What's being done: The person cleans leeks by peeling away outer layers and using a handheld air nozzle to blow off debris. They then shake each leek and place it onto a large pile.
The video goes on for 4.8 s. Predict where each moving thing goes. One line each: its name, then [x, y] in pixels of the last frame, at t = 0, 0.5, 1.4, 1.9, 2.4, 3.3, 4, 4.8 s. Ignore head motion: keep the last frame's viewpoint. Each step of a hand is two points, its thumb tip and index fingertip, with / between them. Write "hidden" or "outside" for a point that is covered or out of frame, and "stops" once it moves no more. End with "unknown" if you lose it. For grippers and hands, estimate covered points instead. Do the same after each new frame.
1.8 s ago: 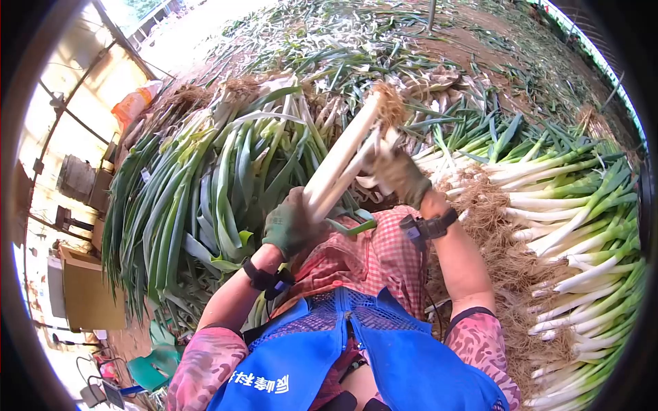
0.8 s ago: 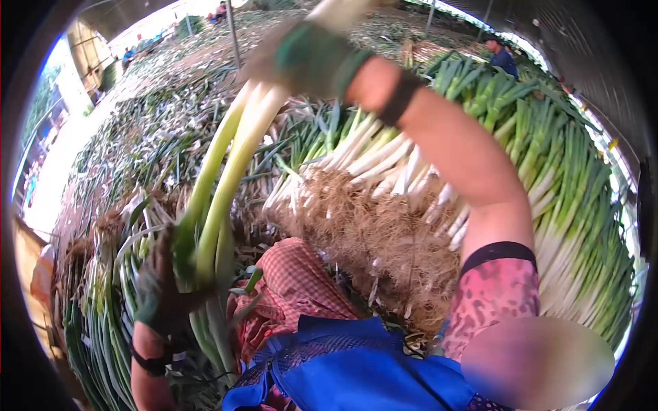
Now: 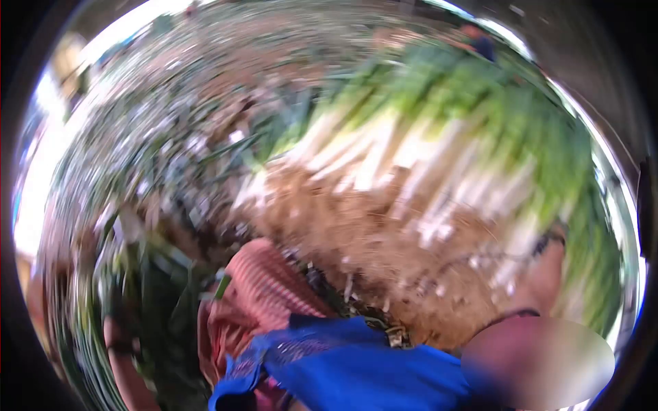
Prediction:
bunch of leeks: hidden [78, 306] [87, 303] [118, 319] [123, 319] [133, 305] [137, 293] [172, 314]
left hand: [125, 291]/[113, 274] [90, 312]/[89, 310] [101, 319]/[92, 318] [139, 337]/[127, 337] [126, 328]/[130, 327] [131, 311]/[132, 304] [133, 300]/[132, 286] [191, 354]/[204, 333]
right hand: [550, 210]/[553, 210] [462, 132]/[465, 116] [235, 286]/[233, 275] [137, 315]/[127, 312] [162, 310]/[165, 312] [143, 299]/[142, 302] [146, 296]/[142, 298] [162, 210]/[167, 192]

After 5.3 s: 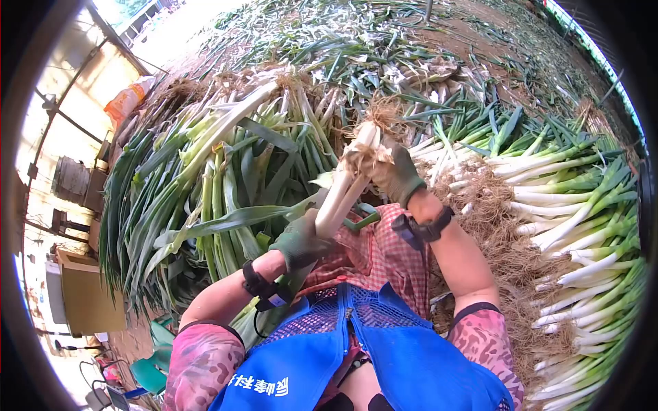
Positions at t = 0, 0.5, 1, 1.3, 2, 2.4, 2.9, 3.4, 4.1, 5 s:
bunch of leeks: [334, 209] [317, 213] [289, 161] [355, 158] hidden hidden hidden hidden hidden hidden
bunch of leeks: hidden hidden hidden hidden hidden hidden hidden [212, 139] [162, 123] [300, 149]
left hand: [332, 244]/[324, 223] [313, 255]/[325, 235] [302, 190]/[306, 179] [356, 191]/[366, 157] [245, 79]/[252, 63] [251, 119]/[254, 110] [208, 145]/[209, 137] [212, 143]/[202, 135] [174, 108]/[167, 104] [292, 164]/[285, 143]
right hand: [370, 147]/[362, 141] [386, 160]/[378, 151] [372, 145]/[359, 109] [379, 105]/[363, 99] unknown

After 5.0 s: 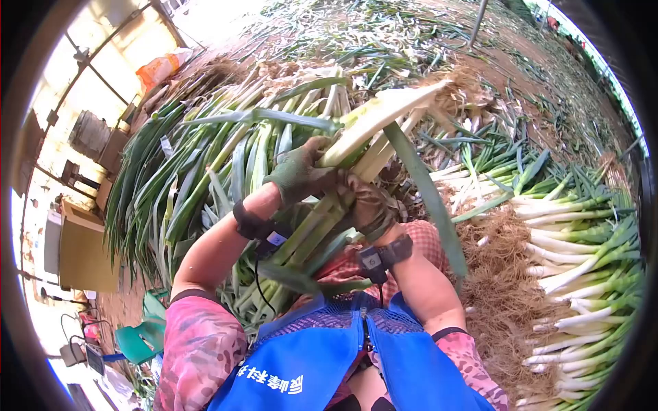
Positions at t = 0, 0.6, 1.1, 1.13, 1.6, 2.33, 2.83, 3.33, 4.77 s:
bunch of leeks: [347, 156] [379, 194] [358, 154] [359, 155] [381, 190] [370, 200] [350, 195] [364, 193] [381, 217]
peeled leek outer layers: hidden hidden hidden hidden hidden [461, 181] [535, 169] [497, 160] [485, 120]
left hand: [337, 170]/[332, 147] [322, 152]/[320, 157] [365, 195]/[364, 165] [365, 197]/[363, 168] [370, 235]/[376, 207] [355, 244]/[357, 213] [336, 232]/[327, 209] [356, 228]/[340, 206] [356, 242]/[352, 222]
right hand: [341, 186]/[332, 177] [395, 176]/[387, 172] [382, 182]/[403, 146] [395, 173]/[427, 142] [428, 167]/[474, 149] [481, 157]/[470, 148] [516, 167]/[514, 162] [457, 168]/[449, 156] [473, 109]/[474, 106]

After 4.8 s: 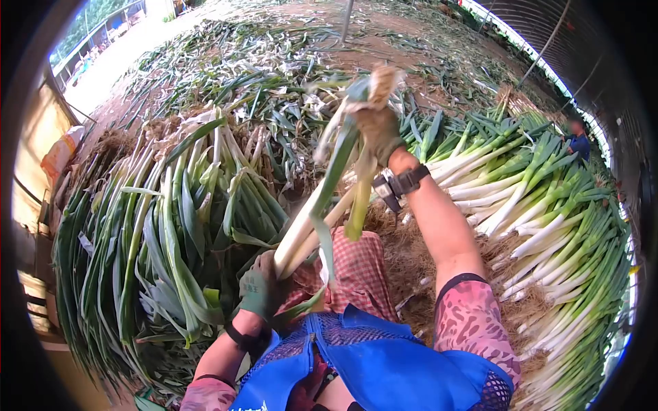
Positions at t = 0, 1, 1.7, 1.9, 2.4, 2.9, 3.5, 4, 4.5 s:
bunch of leeks: [298, 241] [269, 246] [267, 270] [262, 270] [266, 246] [574, 176] [576, 355] hidden hidden
peeled leek outer layers: [365, 113] [384, 135] [455, 113] [404, 189] [253, 47] hidden hidden hidden hidden
left hand: [287, 274]/[275, 257] [267, 306]/[272, 275] [256, 315]/[259, 292] [259, 313]/[257, 293] [274, 287]/[266, 269] [439, 217]/[478, 160] [251, 149]/[244, 124] [198, 228]/[174, 208] [165, 238]/[162, 227]
right hand: [350, 108]/[351, 104] [393, 141]/[378, 131] [433, 120]/[432, 123] [411, 197]/[413, 193] [273, 177]/[252, 142] [590, 198]/[593, 183] [565, 360]/[572, 362] [599, 288]/[602, 284] [378, 235]/[375, 220]

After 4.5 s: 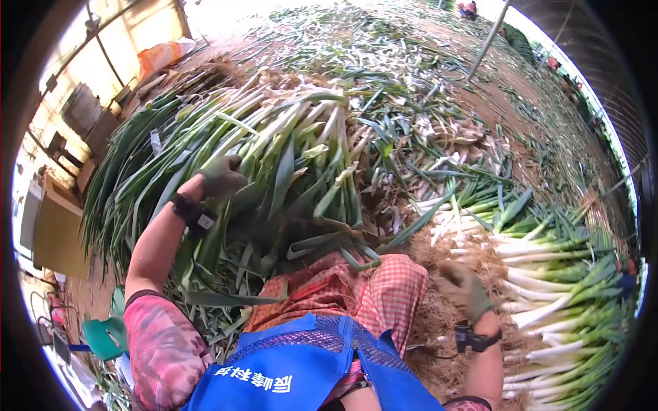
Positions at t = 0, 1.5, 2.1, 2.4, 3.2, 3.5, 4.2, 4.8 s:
bunch of leeks: [234, 156] [246, 132] [319, 237] [321, 212] [371, 250] [323, 227] [325, 224] [351, 231]
left hand: [242, 179]/[244, 168] [238, 156]/[233, 146] [269, 174]/[260, 158] [332, 207]/[335, 192] [351, 287]/[361, 257] [312, 262]/[325, 245] [310, 253]/[326, 233] [330, 266]/[345, 248]
right hand: [440, 280]/[443, 265] [357, 188]/[352, 183] [345, 185]/[336, 180] [356, 191]/[346, 181] [507, 176]/[496, 169] [490, 234]/[488, 241] [476, 139]/[474, 130] [421, 192]/[421, 168]

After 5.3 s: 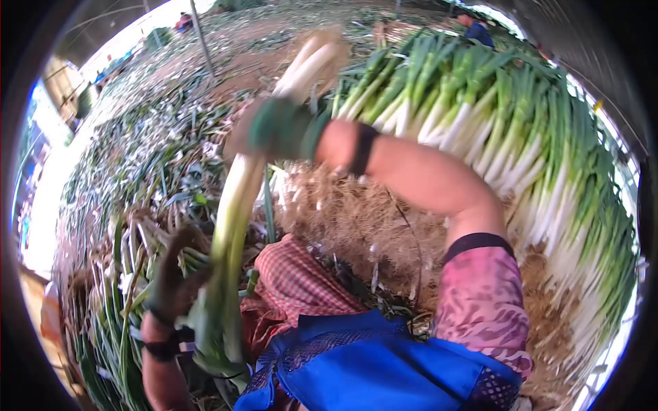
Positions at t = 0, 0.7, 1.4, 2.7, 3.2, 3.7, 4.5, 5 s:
bunch of leeks: [240, 190] [530, 145] hidden hidden hidden hidden hidden hidden
bunch of leeks: hidden hidden hidden [133, 263] [186, 279] [207, 272] [203, 283] [222, 254]
left hand: [205, 273]/[188, 228] [132, 259]/[129, 241] [127, 315]/[125, 310] [148, 272]/[131, 270] [171, 301]/[164, 290] [154, 269]/[148, 265] [169, 260]/[167, 257] [234, 261]/[231, 253]
right hand: [254, 145]/[248, 146] [515, 154]/[536, 151] [302, 223]/[305, 203] [278, 253]/[278, 240] [183, 253]/[182, 258] [214, 233]/[209, 234] [235, 241]/[233, 246] [242, 230]/[237, 233]

